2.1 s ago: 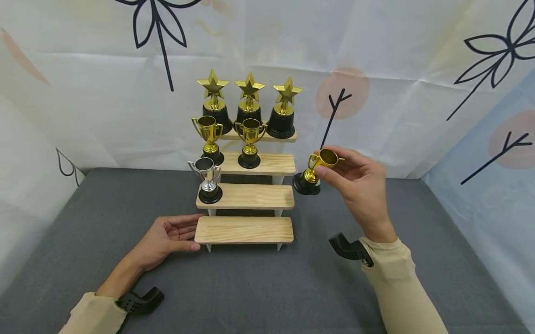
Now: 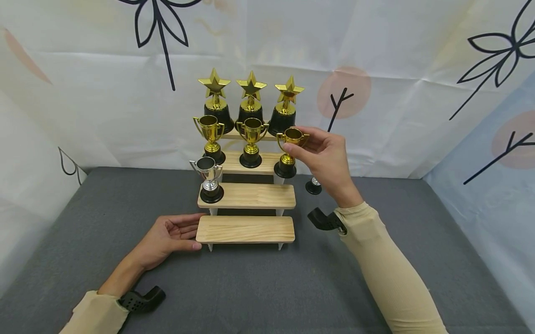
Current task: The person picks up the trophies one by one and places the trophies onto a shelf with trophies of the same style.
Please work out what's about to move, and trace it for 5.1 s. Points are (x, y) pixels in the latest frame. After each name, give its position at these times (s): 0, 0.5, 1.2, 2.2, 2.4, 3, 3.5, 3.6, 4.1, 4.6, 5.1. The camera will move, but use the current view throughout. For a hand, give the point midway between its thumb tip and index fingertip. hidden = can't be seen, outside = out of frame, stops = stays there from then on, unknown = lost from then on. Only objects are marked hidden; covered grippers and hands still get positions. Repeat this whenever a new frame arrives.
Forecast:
right hand: (287, 138) (286, 136) (286, 132) (285, 135) (286, 136) (293, 138) (304, 144) (306, 145) (311, 151) (317, 160) (321, 162)

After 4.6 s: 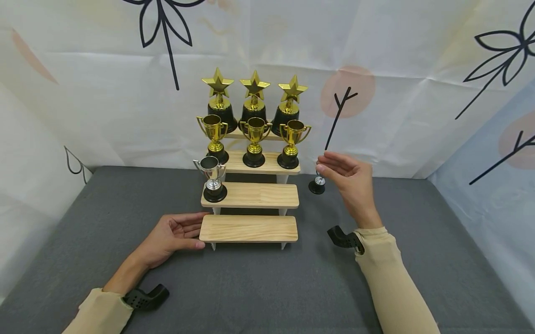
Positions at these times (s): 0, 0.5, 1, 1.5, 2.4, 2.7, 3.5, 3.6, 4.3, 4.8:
right hand: (320, 160) (325, 162) (333, 161) (338, 161) (331, 164) (329, 164) (325, 167) stops

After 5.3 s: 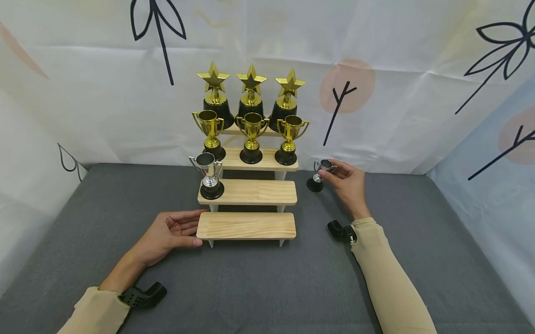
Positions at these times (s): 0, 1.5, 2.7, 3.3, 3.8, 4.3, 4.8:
silver cup trophy: (319, 174) (322, 169) (325, 166) (324, 168) (318, 173) (307, 177) (299, 181)
right hand: (323, 166) (328, 157) (333, 154) (334, 157) (326, 162) (314, 167) (304, 171)

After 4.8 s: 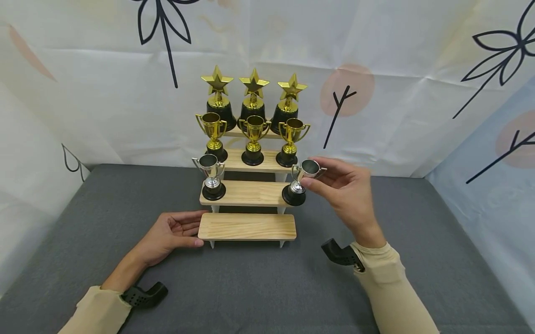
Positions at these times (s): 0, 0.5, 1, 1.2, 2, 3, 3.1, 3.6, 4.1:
silver cup trophy: (300, 183) (290, 187) (277, 186) (271, 186) (257, 184) (256, 181) stops
right hand: (305, 173) (294, 178) (279, 176) (272, 176) (257, 173) (256, 171) stops

